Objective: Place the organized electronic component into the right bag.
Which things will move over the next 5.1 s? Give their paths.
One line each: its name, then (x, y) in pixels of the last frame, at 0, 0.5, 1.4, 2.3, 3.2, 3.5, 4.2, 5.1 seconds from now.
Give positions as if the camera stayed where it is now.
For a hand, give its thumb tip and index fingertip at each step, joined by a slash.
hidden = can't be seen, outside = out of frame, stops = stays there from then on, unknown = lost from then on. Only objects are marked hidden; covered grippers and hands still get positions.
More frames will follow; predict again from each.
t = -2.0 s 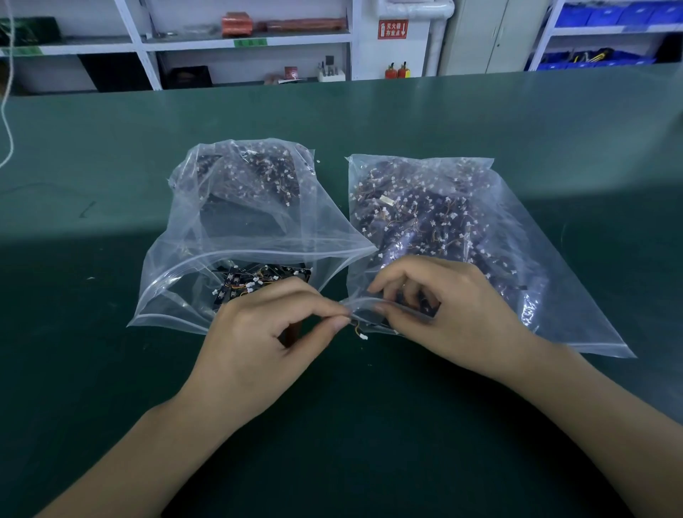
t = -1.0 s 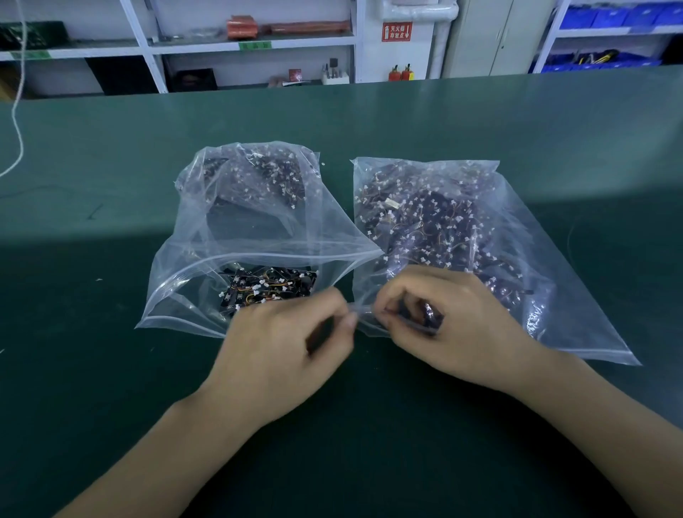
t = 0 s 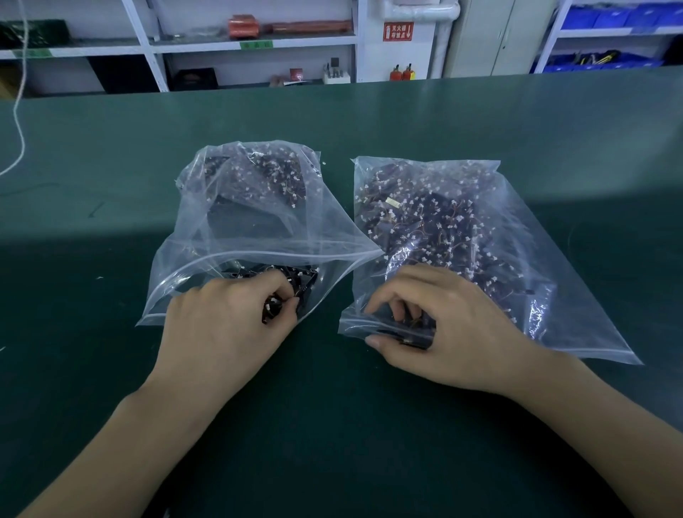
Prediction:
small black component with wire and white plug: (280, 303) (349, 300) (360, 316) (365, 327) (374, 314) (384, 316) (385, 322) hidden
left hand: (291, 305)/(282, 309) (312, 290)/(311, 305) (341, 308)/(331, 328) (349, 321)/(334, 341) (340, 304)/(346, 298) (356, 305)/(358, 312) (363, 309)/(346, 326) (290, 280)/(290, 282)
right hand: (373, 336)/(375, 316) (378, 293)/(372, 315) (371, 310)/(373, 325) (371, 316)/(375, 330) (399, 314)/(388, 295) (394, 314)/(387, 296) (393, 321)/(386, 305) (388, 305)/(382, 296)

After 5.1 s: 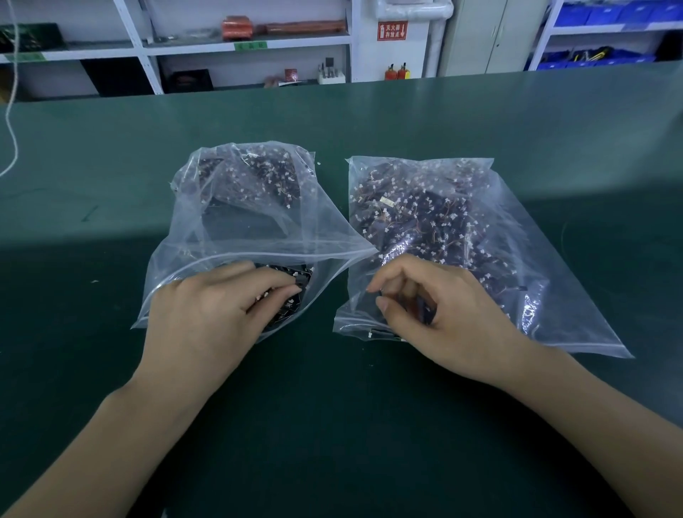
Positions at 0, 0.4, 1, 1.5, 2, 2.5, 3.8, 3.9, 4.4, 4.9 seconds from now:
small black component with wire and white plug: (299, 282) (352, 293) (355, 306) (356, 301) (353, 308) (351, 314) (372, 318) (374, 319) hidden hidden
left hand: (285, 281)/(285, 283) (324, 295)/(326, 283) (334, 300)/(332, 298) (333, 304)/(335, 304) (331, 308)/(325, 328) (331, 314)/(324, 333) (350, 307)/(342, 313) (355, 308)/(350, 315) (331, 304)/(320, 321) (286, 301)/(265, 297)
right hand: (383, 304)/(376, 295) (378, 291)/(361, 294) (359, 325)/(359, 303) (378, 291)/(372, 298) (362, 310)/(365, 318) (363, 312)/(366, 320) (388, 307)/(372, 283) (388, 310)/(372, 287) (387, 316)/(368, 295) (388, 316)/(369, 299)

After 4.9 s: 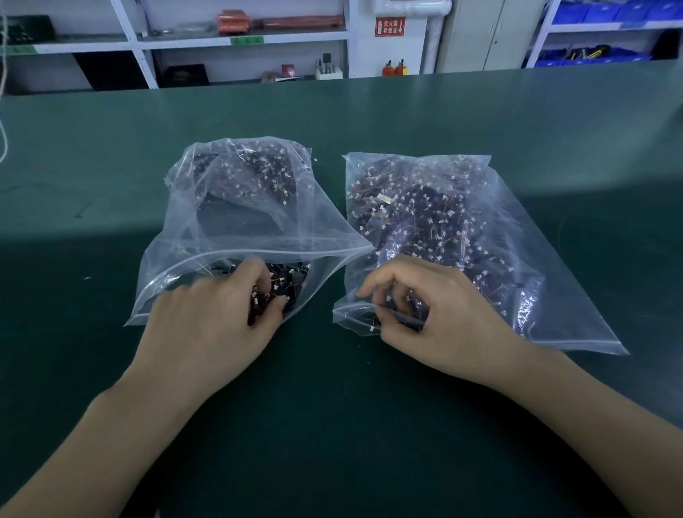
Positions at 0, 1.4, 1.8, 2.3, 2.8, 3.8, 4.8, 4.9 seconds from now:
small black component with wire and white plug: hidden (352, 320) (358, 318) (351, 305) (347, 313) (350, 289) (372, 324) (373, 326)
left hand: (282, 299)/(261, 294) (336, 313)/(351, 306) (358, 329)/(351, 295) (330, 306)/(329, 322) (330, 312)/(322, 331) (319, 293)/(333, 274) (354, 321)/(349, 332) (358, 326)/(352, 336)
right hand: (384, 313)/(366, 296) (361, 316)/(374, 331) (365, 309)/(367, 320) (367, 308)/(369, 318) (362, 311)/(359, 319) (381, 339)/(370, 298) (385, 327)/(374, 310) (385, 328)/(374, 310)

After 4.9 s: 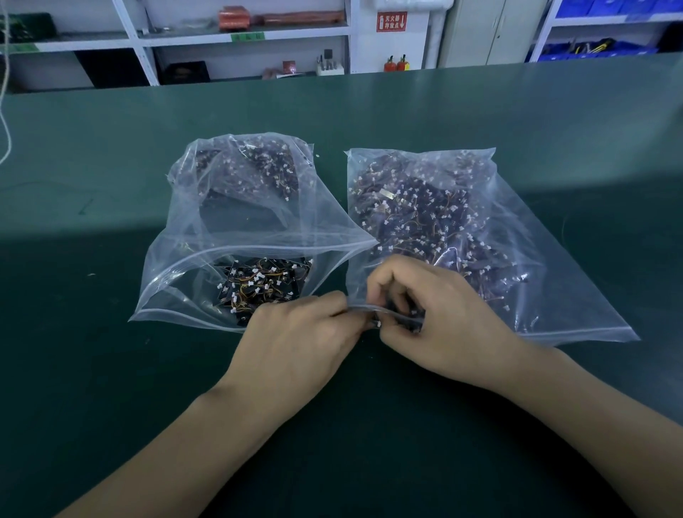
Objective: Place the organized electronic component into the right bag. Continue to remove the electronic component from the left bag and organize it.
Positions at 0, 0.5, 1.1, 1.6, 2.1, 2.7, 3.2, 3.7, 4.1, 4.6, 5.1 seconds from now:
small black component with wire and white plug: hidden hidden hidden hidden (355, 287) (349, 292) (356, 288) (355, 292) (354, 292) (361, 295) (363, 300)
left hand: (360, 321)/(355, 331) (352, 313)/(364, 313) (304, 279)/(300, 278) (302, 271)/(312, 267) (338, 289)/(347, 282) (335, 291)/(330, 279) (333, 291)/(341, 281) (332, 294)/(339, 299) (331, 290)/(339, 288) (334, 294)/(344, 284) (344, 298)/(338, 304)
right hand: (388, 322)/(377, 304) (373, 321)/(374, 298) (395, 312)/(374, 302) (357, 320)/(371, 305) (370, 290)/(365, 297) (368, 301)/(371, 301) (372, 288)/(374, 294) (371, 292)/(373, 298) (367, 296)/(370, 292) (388, 301)/(370, 277) (386, 290)/(374, 282)

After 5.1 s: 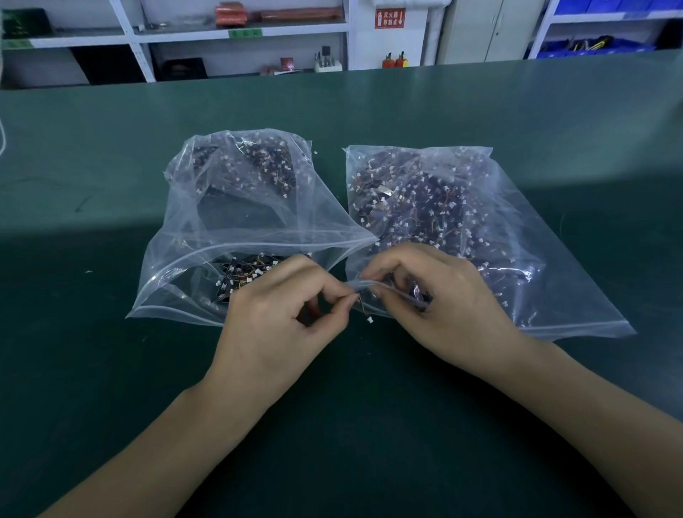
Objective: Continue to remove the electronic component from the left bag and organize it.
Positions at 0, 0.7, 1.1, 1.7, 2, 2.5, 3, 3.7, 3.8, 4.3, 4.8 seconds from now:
small black component with wire and white plug: hidden hidden hidden hidden hidden hidden (339, 288) (348, 299) stops
left hand: (342, 295)/(336, 301) (369, 311)/(357, 320) (361, 312)/(355, 317) (277, 263)/(274, 277) (265, 274)/(267, 259) (281, 265)/(289, 264) (308, 269)/(315, 271) (326, 280)/(329, 284) (329, 285)/(326, 299) (336, 292)/(326, 306) (336, 292)/(328, 305)
right hand: (384, 287)/(372, 278) (379, 297)/(363, 291) (374, 301)/(361, 293) (385, 310)/(365, 298) (369, 324)/(364, 306) (358, 311)/(365, 297) (355, 308)/(354, 292) (362, 294)/(364, 296) (365, 290)/(367, 294) (364, 293)/(368, 299) (363, 294)/(367, 300)

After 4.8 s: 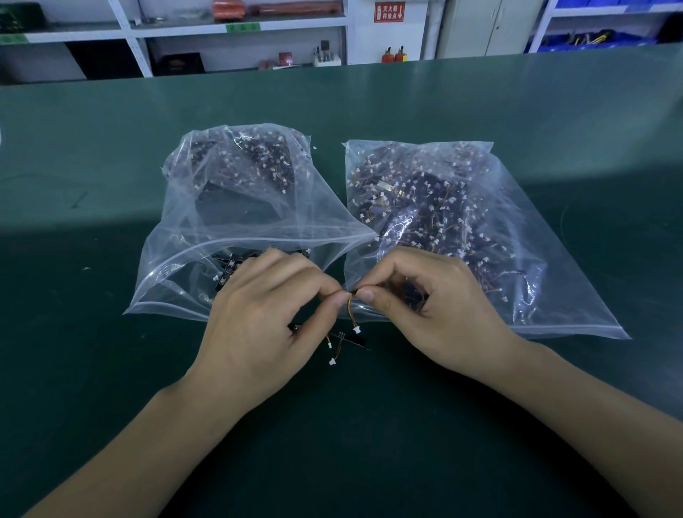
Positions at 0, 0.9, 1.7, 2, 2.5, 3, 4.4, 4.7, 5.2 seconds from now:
small black component with wire and white plug: (352, 293) (350, 282) (365, 294) (357, 307) (368, 309) hidden hidden hidden hidden
small black component with wire and white plug: (344, 336) (344, 336) (344, 336) (344, 336) (344, 336) (344, 336) (347, 282) (358, 279) (356, 283)
left hand: (336, 288)/(328, 301) (330, 282)/(328, 286) (350, 296)/(336, 304) (350, 301)/(328, 314) (346, 303)/(355, 294) (344, 298)/(350, 297) (319, 289)/(321, 284) (334, 294)/(331, 292) (332, 289)/(327, 289)
right hand: (363, 290)/(367, 296) (359, 294)/(360, 278) (389, 290)/(371, 275) (380, 303)/(364, 312) (381, 301)/(357, 306) (383, 301)/(367, 293) (369, 278)/(374, 294) (369, 276)/(372, 279) (365, 287)/(371, 281)

